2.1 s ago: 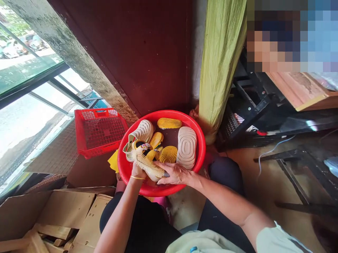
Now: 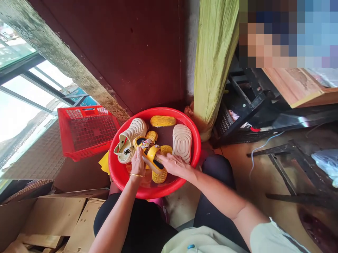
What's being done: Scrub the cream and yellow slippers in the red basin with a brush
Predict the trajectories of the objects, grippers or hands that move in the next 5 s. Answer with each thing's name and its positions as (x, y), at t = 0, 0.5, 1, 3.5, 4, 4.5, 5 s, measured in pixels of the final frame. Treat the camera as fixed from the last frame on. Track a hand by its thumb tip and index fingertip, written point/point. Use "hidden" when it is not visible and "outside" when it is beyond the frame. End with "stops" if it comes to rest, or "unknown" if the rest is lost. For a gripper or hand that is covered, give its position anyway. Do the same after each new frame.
scrub brush with blue handle: (157, 157) (177, 139) (185, 129) (157, 149) (155, 150) (158, 139) (152, 155)
yellow cartoon slipper with blue insole: (149, 155) (140, 159) stops
small yellow clog: (163, 121) (163, 121) (163, 121) hidden (144, 157) (145, 154) (133, 151)
left hand: (144, 151)/(142, 148) (139, 146)/(136, 145) unknown
right hand: (163, 164)/(156, 157) (178, 147)/(175, 136) (184, 129)/(182, 123) (167, 156)/(159, 148) (164, 160)/(157, 151) (163, 156)/(157, 147) (160, 166)/(154, 157)

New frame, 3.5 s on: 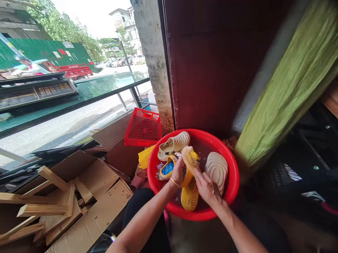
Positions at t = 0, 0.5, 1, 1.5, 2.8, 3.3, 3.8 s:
scrub brush with blue handle: (192, 166) (191, 166) (197, 158) (187, 170) (211, 162) (217, 164) (218, 163)
small yellow clog: hidden (182, 168) (183, 166) (175, 158) (191, 164) stops
right hand: (199, 178)/(194, 166) (196, 180)/(193, 168) (197, 176)/(194, 164) (191, 184)/(188, 172) (208, 166)/(210, 158) (206, 168)/(218, 161) (203, 175)/(219, 164)

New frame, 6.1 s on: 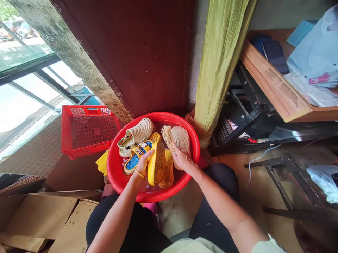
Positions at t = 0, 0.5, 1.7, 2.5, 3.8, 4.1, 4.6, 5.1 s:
scrub brush with blue handle: (170, 142) (167, 156) (171, 156) (159, 156) hidden (184, 139) (182, 139) (170, 148)
small yellow clog: (157, 162) (159, 167) (161, 157) (142, 143) (118, 145) stops
cream clog: (181, 144) (181, 144) (181, 144) (181, 144) (181, 144) (181, 144) (181, 144) (165, 142)
left hand: (155, 152)/(159, 154) (160, 164)/(155, 156) (166, 172)/(158, 154) (153, 160)/(142, 141) (125, 160)/(123, 146) (137, 157)/(135, 149) (171, 158)/(166, 150) (174, 162)/(168, 150)
right hand: (174, 154)/(171, 143) (171, 165)/(167, 156) (175, 164)/(170, 158) (170, 165)/(161, 156) unknown

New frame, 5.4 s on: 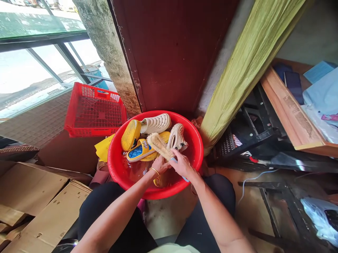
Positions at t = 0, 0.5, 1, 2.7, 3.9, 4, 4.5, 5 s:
scrub brush with blue handle: (165, 150) (178, 140) (153, 159) (177, 138) (186, 139) (181, 138) (157, 155) (173, 163)
cream clog: (176, 141) (169, 147) (166, 148) (155, 146) (161, 149) (158, 147) (152, 135) (168, 145)
left hand: (172, 162)/(170, 158) (162, 160)/(160, 146) (154, 163)/(155, 155) (149, 154)/(153, 154) (149, 155)/(151, 152) (147, 155)/(151, 153) (145, 145)/(140, 139) (162, 159)/(156, 148)
right hand: (172, 160)/(170, 149) (181, 153)/(181, 142) (167, 167)/(162, 154) (174, 154)/(175, 143) (183, 145)/(184, 139) (180, 148)/(181, 141) (167, 170)/(164, 154) (169, 155)/(167, 152)

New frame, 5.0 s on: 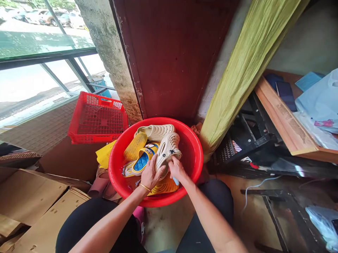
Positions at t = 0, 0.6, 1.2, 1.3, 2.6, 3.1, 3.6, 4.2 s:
scrub brush with blue handle: (172, 169) (183, 174) (189, 173) (190, 175) (165, 167) (165, 162) stops
cream clog: (167, 151) (165, 152) (173, 152) (173, 152) (182, 153) stops
left hand: (162, 166)/(156, 154) (158, 160)/(154, 153) (171, 174)/(165, 157) (171, 174)/(165, 157) (149, 150)/(157, 152) unknown
right hand: (168, 161)/(167, 158) (185, 178)/(179, 167) (192, 179)/(187, 169) (195, 181)/(190, 171) (168, 177)/(163, 166) (170, 175)/(165, 165) unknown

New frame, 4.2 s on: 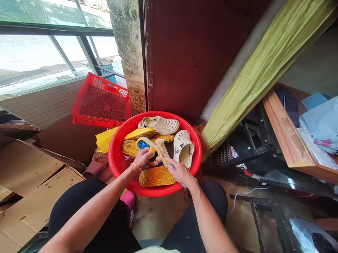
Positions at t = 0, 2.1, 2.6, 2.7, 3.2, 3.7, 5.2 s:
scrub brush with blue handle: (165, 157) (170, 162) (170, 152) (159, 155) (167, 160) (168, 152) (175, 150)
yellow cartoon slipper with blue insole: (148, 148) hidden hidden (148, 150) (154, 154) (151, 155) (162, 150)
right hand: (171, 168)/(166, 157) (172, 167)/(169, 157) (171, 165)/(170, 154) (165, 169)/(163, 156) (168, 169)/(165, 158) (169, 163)/(167, 153) (176, 165)/(175, 152)

